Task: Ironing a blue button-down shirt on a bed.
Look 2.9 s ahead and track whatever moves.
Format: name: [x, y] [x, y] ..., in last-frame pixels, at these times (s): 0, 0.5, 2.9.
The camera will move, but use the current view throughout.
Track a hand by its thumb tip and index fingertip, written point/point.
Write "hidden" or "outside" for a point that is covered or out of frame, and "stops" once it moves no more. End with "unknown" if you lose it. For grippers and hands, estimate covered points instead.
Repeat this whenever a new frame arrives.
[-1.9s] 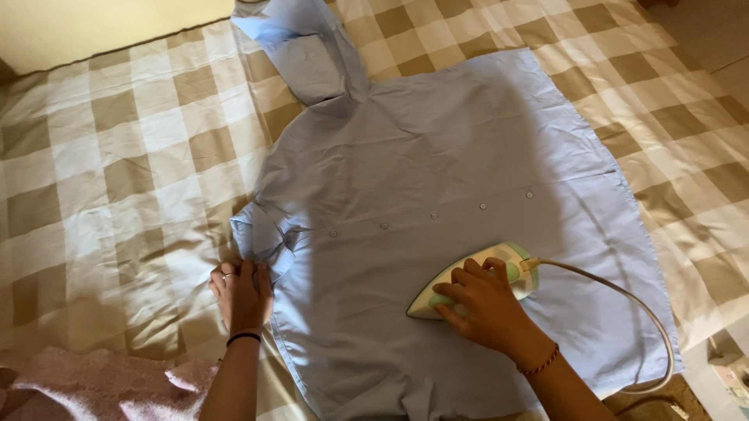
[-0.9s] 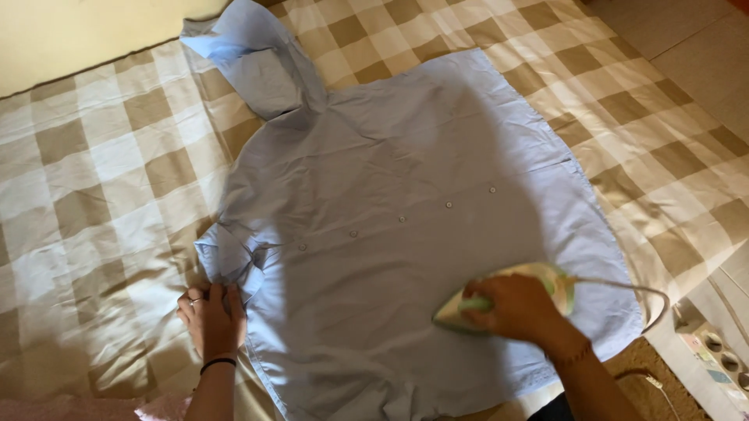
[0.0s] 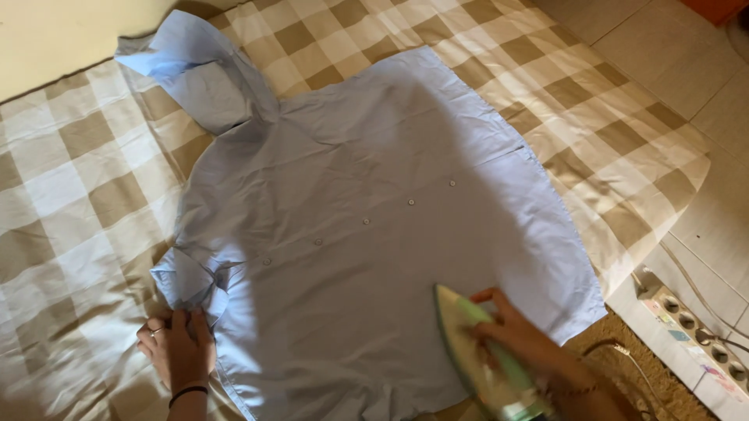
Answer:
green and white electric iron: [488, 357] [466, 358] hidden
left hand: [199, 312]/[189, 322] [198, 313]/[189, 322] [200, 303]/[188, 306]
right hand: [469, 326]/[472, 309] [458, 350]/[455, 315] unknown

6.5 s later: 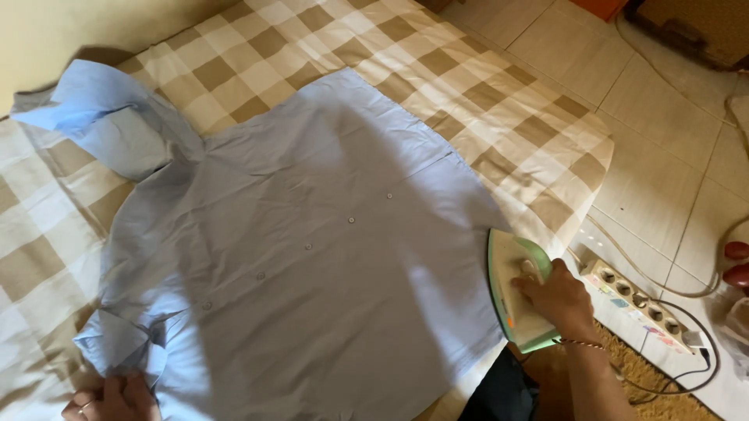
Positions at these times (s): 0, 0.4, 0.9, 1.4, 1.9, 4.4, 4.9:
green and white electric iron: [523, 289] [453, 330] [384, 339] [479, 231] [451, 235] [520, 228] [485, 320]
right hand: [513, 283]/[542, 278] [524, 268]/[550, 253] [388, 358]/[409, 314] [463, 227]/[492, 212] [439, 229]/[468, 198] [508, 221]/[530, 188] [484, 327]/[498, 297]

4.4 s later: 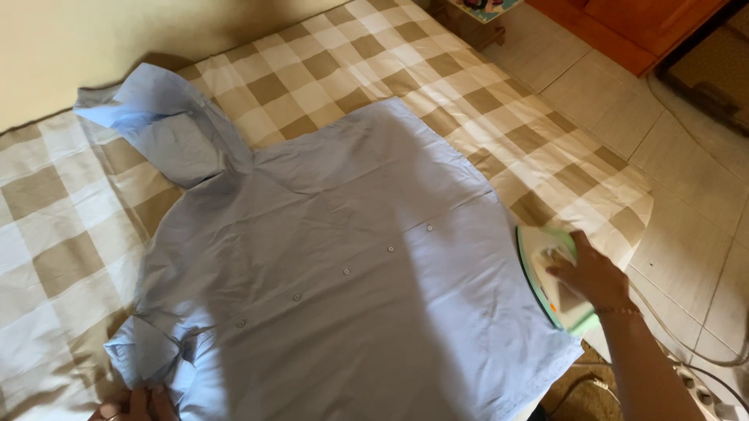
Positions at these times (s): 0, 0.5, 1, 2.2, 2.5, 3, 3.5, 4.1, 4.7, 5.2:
green and white electric iron: [558, 278] [523, 373] [506, 272] [341, 391] [295, 395] [282, 409] [283, 407] [289, 402] [321, 381] [372, 345]
right hand: [547, 270]/[570, 238] [523, 380]/[536, 349] [495, 263]/[524, 233] [344, 414]/[335, 387] [289, 419]/[280, 388] outside/[268, 406] outside/[272, 407] outside/[282, 399] [318, 399]/[315, 374] [367, 358]/[367, 332]

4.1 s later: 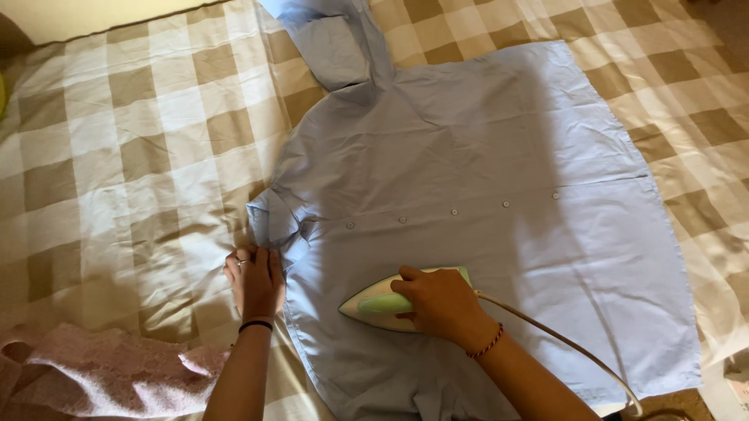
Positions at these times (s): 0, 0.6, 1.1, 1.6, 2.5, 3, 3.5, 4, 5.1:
green and white electric iron: [406, 299] [437, 295] [493, 284] [554, 298] [561, 375] [523, 323] [459, 360] [468, 366] [439, 245]
right hand: [401, 316]/[401, 294] [430, 308]/[433, 287] [484, 294]/[491, 270] [545, 300]/[558, 278] [555, 360]/[573, 360] [531, 296]/[533, 303] [452, 355]/[454, 342] [470, 364]/[471, 341] [438, 217]/[452, 216]

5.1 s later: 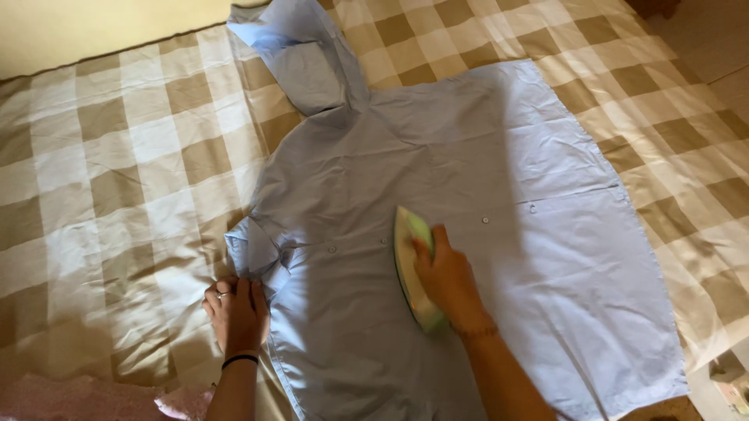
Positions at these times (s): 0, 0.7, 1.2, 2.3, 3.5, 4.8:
green and white electric iron: [420, 269] [456, 263] [472, 278] [521, 299] [533, 321] [577, 303]
right hand: [417, 241]/[432, 238] [457, 230]/[470, 235] [474, 244]/[487, 248] [528, 272]/[543, 280] [543, 289]/[554, 298] [593, 266]/[600, 280]

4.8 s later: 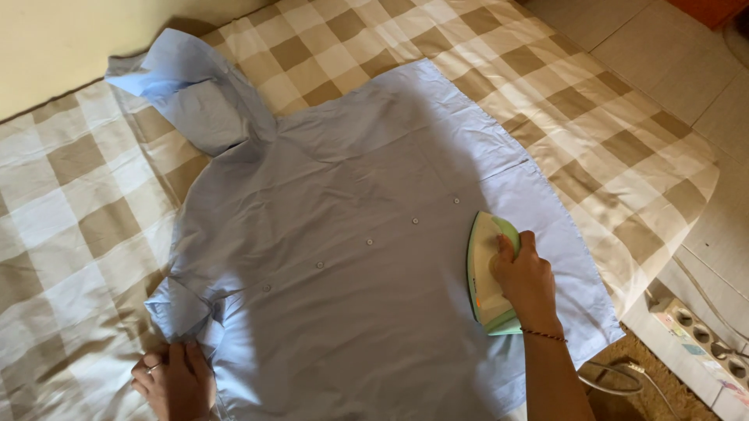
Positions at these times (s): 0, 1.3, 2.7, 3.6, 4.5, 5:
green and white electric iron: [497, 274] [525, 241] [496, 395] [532, 379] [476, 419] [464, 416]
right hand: [501, 237]/[513, 247] [532, 203]/[549, 208] outside/[488, 394] [546, 416]/[529, 375] outside/[463, 399] outside/[447, 400]

